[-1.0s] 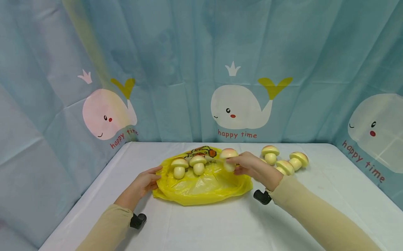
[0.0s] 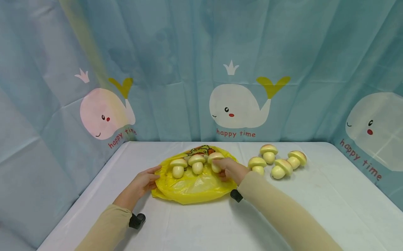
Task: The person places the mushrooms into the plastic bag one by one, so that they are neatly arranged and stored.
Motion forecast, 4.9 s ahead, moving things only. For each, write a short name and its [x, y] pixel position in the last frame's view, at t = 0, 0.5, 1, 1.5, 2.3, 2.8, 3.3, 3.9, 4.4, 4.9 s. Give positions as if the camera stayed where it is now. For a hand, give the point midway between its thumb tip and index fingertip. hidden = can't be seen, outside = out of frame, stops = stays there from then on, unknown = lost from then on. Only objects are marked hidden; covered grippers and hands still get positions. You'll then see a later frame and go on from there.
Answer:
right hand: [211, 164] [211, 165] [211, 167] [216, 167] [236, 164] [238, 175] [250, 165] [278, 156] [286, 158] [284, 162]

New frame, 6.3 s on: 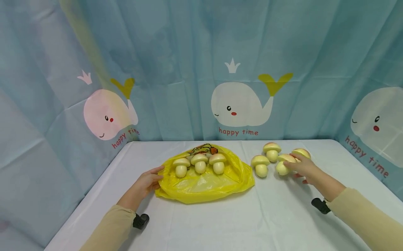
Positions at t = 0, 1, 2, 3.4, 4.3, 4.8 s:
toy mushroom: [285, 165] [274, 154] [256, 159] [221, 171] [195, 176] [181, 177]
right hand: [287, 158] [278, 151] [256, 153] [218, 165] [190, 171] [176, 172]

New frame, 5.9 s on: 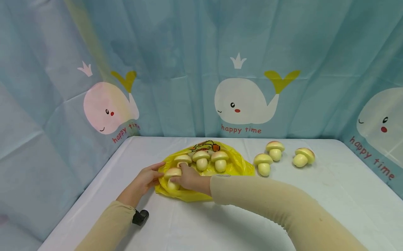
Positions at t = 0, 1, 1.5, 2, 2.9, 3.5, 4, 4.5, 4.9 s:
right hand: [170, 172] [191, 162] [212, 158] [226, 157] [251, 155] [259, 157] [259, 159] stops

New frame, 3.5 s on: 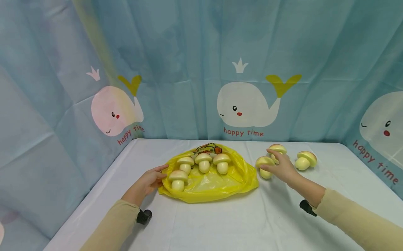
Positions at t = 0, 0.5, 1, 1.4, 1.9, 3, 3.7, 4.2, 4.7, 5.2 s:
toy mushroom: [265, 167] [265, 167] [264, 167] [264, 167] [266, 168] [260, 165] [248, 164] [239, 163] [229, 165] [220, 170]
right hand: [261, 159] [261, 161] [260, 162] [260, 163] [262, 163] [257, 159] [244, 159] [235, 158] [226, 159] [217, 165]

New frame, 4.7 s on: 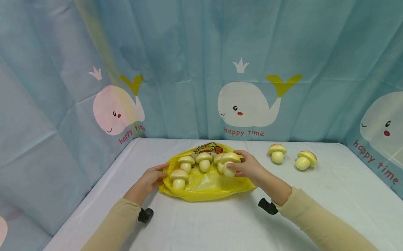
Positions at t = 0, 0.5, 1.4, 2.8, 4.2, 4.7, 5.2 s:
toy mushroom: [230, 164] [220, 168] [203, 179] [199, 179] stops
right hand: [227, 159] [217, 164] [199, 176] [195, 176] [193, 175] [194, 176] [198, 174]

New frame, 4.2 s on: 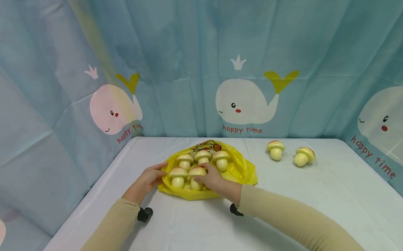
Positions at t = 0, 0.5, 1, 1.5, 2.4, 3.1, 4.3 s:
right hand: [192, 174] [193, 174] [197, 172] [215, 163] [249, 151] [266, 146] [275, 147]

